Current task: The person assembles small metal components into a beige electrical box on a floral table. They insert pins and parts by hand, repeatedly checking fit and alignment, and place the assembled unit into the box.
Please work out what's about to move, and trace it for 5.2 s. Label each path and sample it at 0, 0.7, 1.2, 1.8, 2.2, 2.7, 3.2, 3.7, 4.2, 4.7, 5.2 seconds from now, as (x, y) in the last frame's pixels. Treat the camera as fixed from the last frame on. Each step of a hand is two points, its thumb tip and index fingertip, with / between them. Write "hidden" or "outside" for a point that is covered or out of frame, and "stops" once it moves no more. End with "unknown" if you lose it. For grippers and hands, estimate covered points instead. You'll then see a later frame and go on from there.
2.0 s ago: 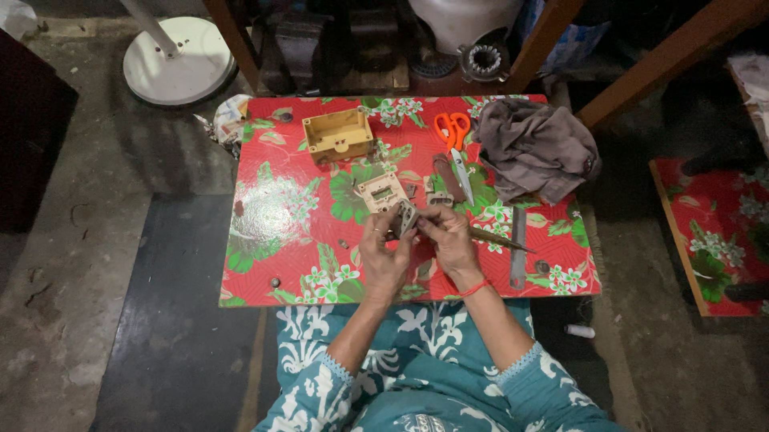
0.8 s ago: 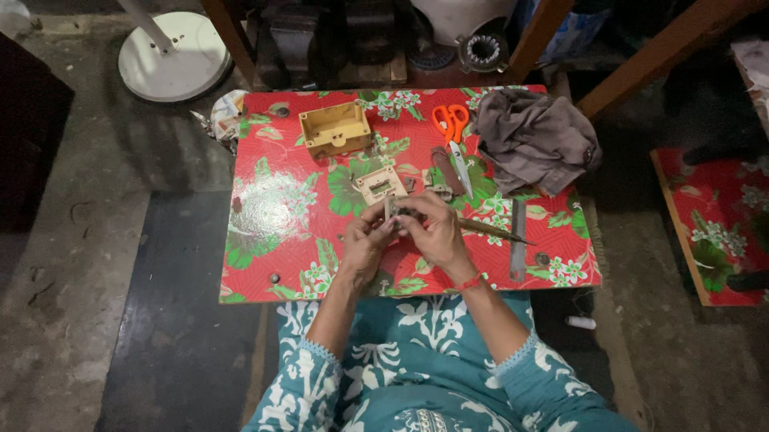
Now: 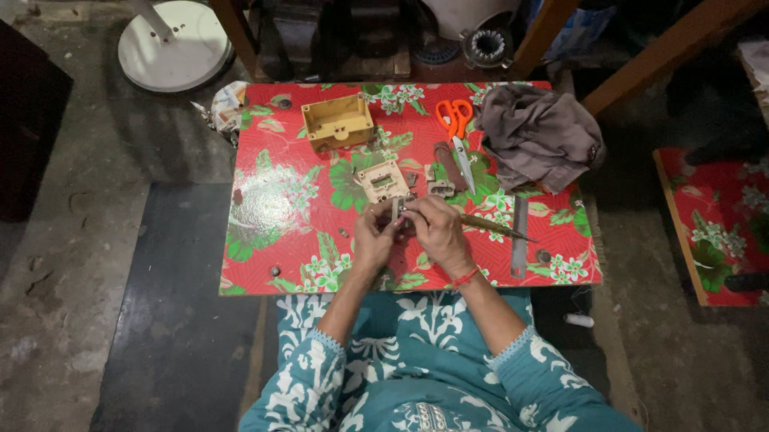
left hand: (400, 219)/(398, 203) (400, 219)/(396, 202) (404, 213)/(399, 193) (401, 217)/(405, 199) (402, 217)/(407, 201) (407, 221)/(412, 207) (383, 203)/(392, 197) (391, 211)/(389, 198) (409, 225)/(395, 193) (408, 224)/(388, 191) (389, 214)/(384, 200)
right hand: (409, 210)/(408, 205) (412, 210)/(415, 207) (415, 206)/(419, 196) (405, 213)/(412, 202) (404, 215)/(417, 206) (416, 218)/(416, 211) (460, 192)/(471, 180) (422, 199)/(417, 178) (419, 202)/(408, 186) (416, 210)/(411, 192) (399, 214)/(398, 199)

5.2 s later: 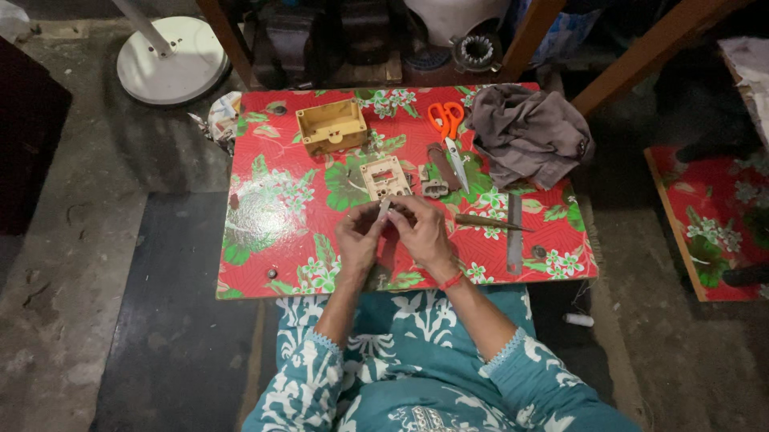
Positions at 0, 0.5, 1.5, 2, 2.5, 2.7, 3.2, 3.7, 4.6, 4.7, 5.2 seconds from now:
left hand: (385, 216)/(379, 203) (382, 221)/(375, 202) (387, 221)/(386, 200) (399, 227)/(385, 194) (391, 221)/(389, 199) (375, 211)/(374, 194) (369, 211)/(372, 196) (378, 214)/(379, 198) stops
right hand: (394, 215)/(392, 200) (387, 212)/(397, 202) (392, 217)/(393, 196) (406, 214)/(403, 191) (408, 212)/(403, 196) (442, 185)/(439, 177) (406, 202)/(405, 196) (417, 194)/(413, 191) (406, 208)/(402, 202) stops

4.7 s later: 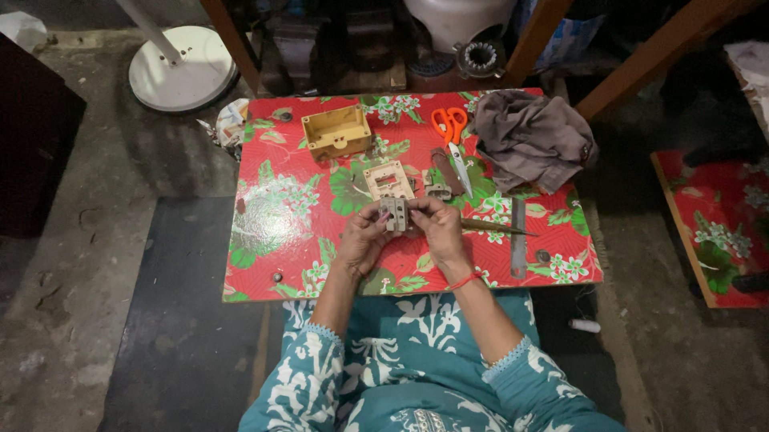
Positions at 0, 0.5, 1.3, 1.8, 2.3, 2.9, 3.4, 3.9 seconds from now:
grey ceramic socket block: (394, 215) (394, 215) (401, 218) (404, 222) (397, 247) (399, 199) stops
left hand: (386, 219)/(391, 202) (386, 219)/(392, 202) (393, 224)/(394, 204) (396, 230)/(397, 210) (396, 246)/(400, 239) (396, 192)/(394, 193) (394, 193)/(394, 192) (387, 197)/(397, 191)
right hand: (412, 212)/(409, 205) (411, 211)/(407, 201) (412, 216)/(416, 181) (420, 219)/(425, 193) (416, 243)/(415, 235) (411, 195)/(413, 197) stops

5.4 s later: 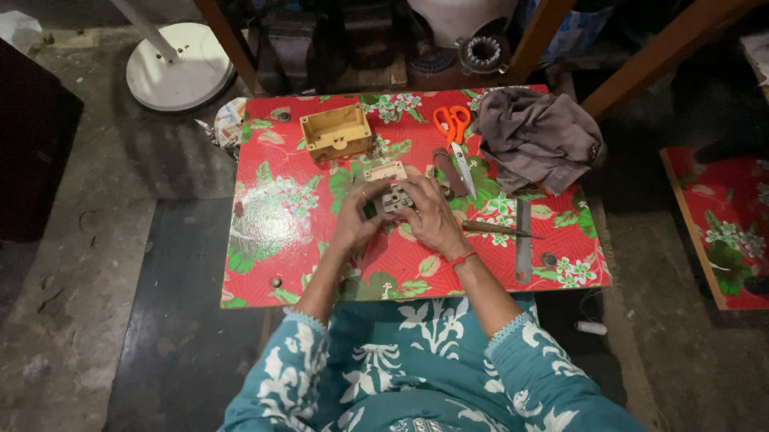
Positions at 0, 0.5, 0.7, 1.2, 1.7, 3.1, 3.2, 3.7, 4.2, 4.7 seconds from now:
left hand: (392, 215)/(389, 179) (394, 218)/(375, 172) (395, 218)/(376, 174) (394, 220)/(378, 179) (396, 220)/(381, 180) (393, 222)/(375, 181) (392, 221)/(374, 179) (391, 221)/(370, 179) stops
right hand: (402, 210)/(400, 183) (404, 207)/(398, 185) (407, 204)/(400, 187) (407, 206)/(401, 190) (412, 202)/(399, 186) (428, 200)/(428, 188) (425, 204)/(426, 190) (423, 204)/(418, 192) (418, 205)/(420, 202) (393, 213)/(388, 207)

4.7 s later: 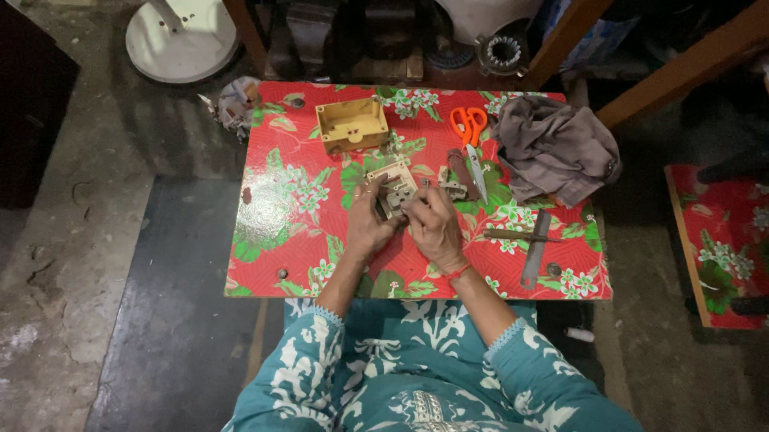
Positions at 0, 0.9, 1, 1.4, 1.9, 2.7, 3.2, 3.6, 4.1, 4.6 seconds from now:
grey ceramic socket block: (398, 199) (398, 198) (397, 199) (397, 198) (400, 198) (397, 198) (368, 170) (365, 169) (409, 212) (413, 210)
beige switchboard faceplate: (394, 191) (396, 189) (395, 190) (394, 189) (399, 189) (395, 191) (369, 166) (366, 165) (405, 203) (413, 200)
small grey switch block: (454, 190) (454, 190) (454, 190) (454, 190) (450, 187) (451, 174) (451, 180) hidden hidden hidden
left hand: (403, 221)/(385, 177) (402, 215)/(385, 173) (400, 216)/(382, 174) (399, 217)/(385, 175) (402, 214)/(375, 166) (394, 215)/(377, 169) (375, 186)/(344, 147) (371, 186)/(339, 148) (401, 233)/(392, 183) (410, 229)/(398, 180)
right hand: (410, 211)/(405, 204) (412, 222)/(403, 206) (411, 222)/(404, 206) (410, 222)/(401, 207) (440, 198)/(457, 175) (448, 184)/(447, 158) (449, 192)/(447, 167) (441, 200)/(430, 192) (445, 189)/(442, 179) (448, 187)/(446, 171)

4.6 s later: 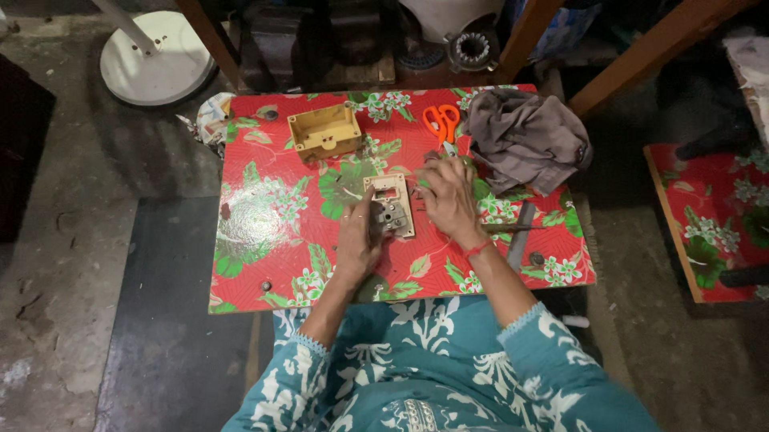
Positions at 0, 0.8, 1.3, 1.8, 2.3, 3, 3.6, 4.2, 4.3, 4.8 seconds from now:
left hand: (389, 235)/(370, 188) (391, 235)/(375, 175) (389, 236)/(372, 183) (388, 237)/(378, 190) (385, 232)/(379, 195) stops
right hand: (422, 190)/(419, 174) (405, 227)/(398, 197) (405, 228)/(399, 198) (403, 226)/(401, 199) (404, 226)/(401, 199) (412, 213)/(406, 191) (412, 214)/(406, 195) (413, 226)/(404, 196) (411, 226)/(402, 197) (396, 208)/(396, 201)

